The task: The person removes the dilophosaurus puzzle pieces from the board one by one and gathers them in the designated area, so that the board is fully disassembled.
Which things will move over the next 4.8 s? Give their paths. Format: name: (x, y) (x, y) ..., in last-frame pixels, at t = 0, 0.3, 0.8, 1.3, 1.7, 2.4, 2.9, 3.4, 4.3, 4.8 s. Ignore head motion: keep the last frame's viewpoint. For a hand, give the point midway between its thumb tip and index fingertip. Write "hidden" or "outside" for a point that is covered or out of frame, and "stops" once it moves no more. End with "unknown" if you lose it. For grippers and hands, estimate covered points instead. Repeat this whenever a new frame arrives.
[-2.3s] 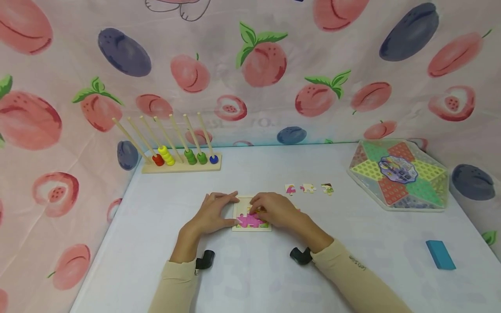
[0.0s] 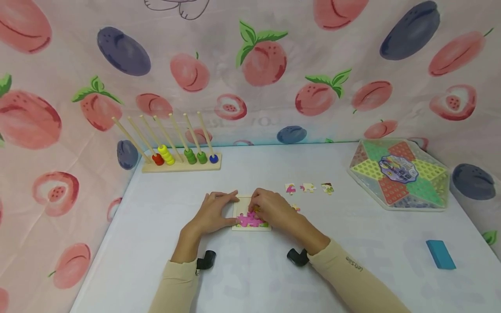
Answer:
pink and yellow cross-shaped puzzle piece: (253, 214) (254, 212) (254, 212) (277, 200) (306, 196) (313, 208) (312, 207) (313, 206) hidden hidden
right hand: (252, 215) (252, 216) (253, 214) (276, 199) (306, 195) (312, 206) (311, 205) (312, 206) (305, 203) (273, 211)

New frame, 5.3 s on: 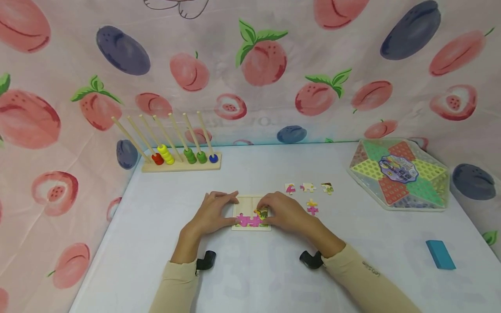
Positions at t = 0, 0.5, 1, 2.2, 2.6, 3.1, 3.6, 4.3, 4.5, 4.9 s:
yellow and green puzzle piece: (261, 213) (262, 212) (264, 211) (263, 209) (277, 197) (313, 186) (331, 202) (334, 205) stops
right hand: (261, 217) (259, 216) (259, 217) (259, 215) (275, 200) (311, 188) (330, 203) (333, 207) stops

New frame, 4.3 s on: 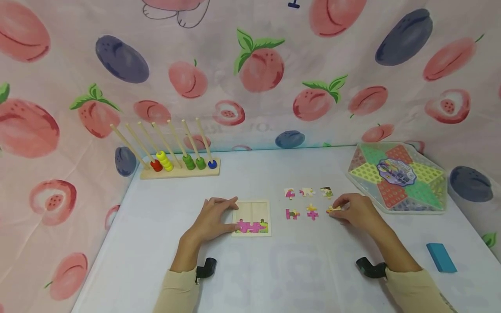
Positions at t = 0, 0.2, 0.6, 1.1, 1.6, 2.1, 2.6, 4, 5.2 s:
pink corner puzzle piece: (242, 227) (242, 227) (242, 227) (242, 227) (242, 227) (242, 227) (242, 227) (241, 226) (256, 215)
right hand: (332, 211) (333, 212) (334, 210) (332, 209) (307, 198) (255, 213) (243, 224) (241, 225) (252, 221)

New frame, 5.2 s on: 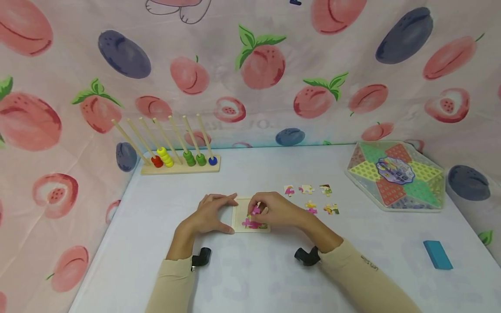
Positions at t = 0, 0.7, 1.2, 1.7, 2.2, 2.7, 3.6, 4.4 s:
pink corner puzzle piece: (255, 211) (294, 224) (293, 238) stops
right hand: (251, 217) (294, 225) (293, 237) (294, 236) (293, 235) (263, 223) (254, 223) (251, 221)

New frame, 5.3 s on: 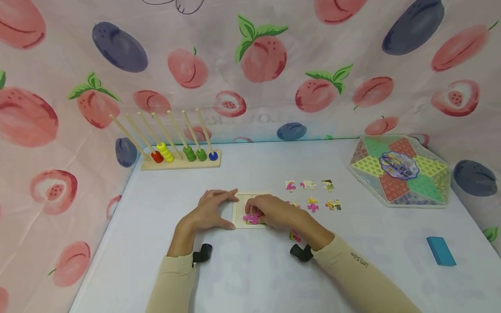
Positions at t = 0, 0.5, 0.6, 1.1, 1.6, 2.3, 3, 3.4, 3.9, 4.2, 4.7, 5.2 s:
pink edge puzzle piece: (251, 218) (253, 217) (254, 217) (266, 206) (311, 203) (319, 230) stops
right hand: (252, 217) (254, 220) (254, 219) (267, 208) (310, 203) (321, 228) (321, 231) (320, 228) (310, 221) (288, 216) (262, 218) (261, 221)

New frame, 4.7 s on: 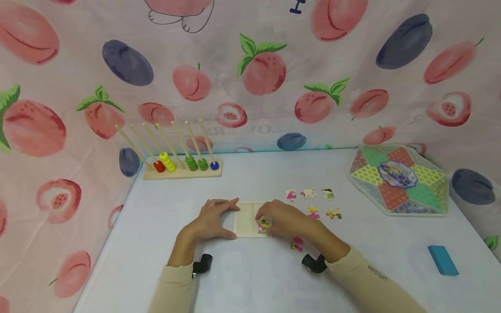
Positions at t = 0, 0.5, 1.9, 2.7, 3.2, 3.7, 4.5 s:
green and pink corner puzzle piece: (264, 227) (264, 227) (264, 226) (271, 217) (311, 208) (339, 228) (345, 242)
right hand: (263, 228) (262, 230) (262, 229) (268, 219) (305, 210) (339, 230) (345, 241)

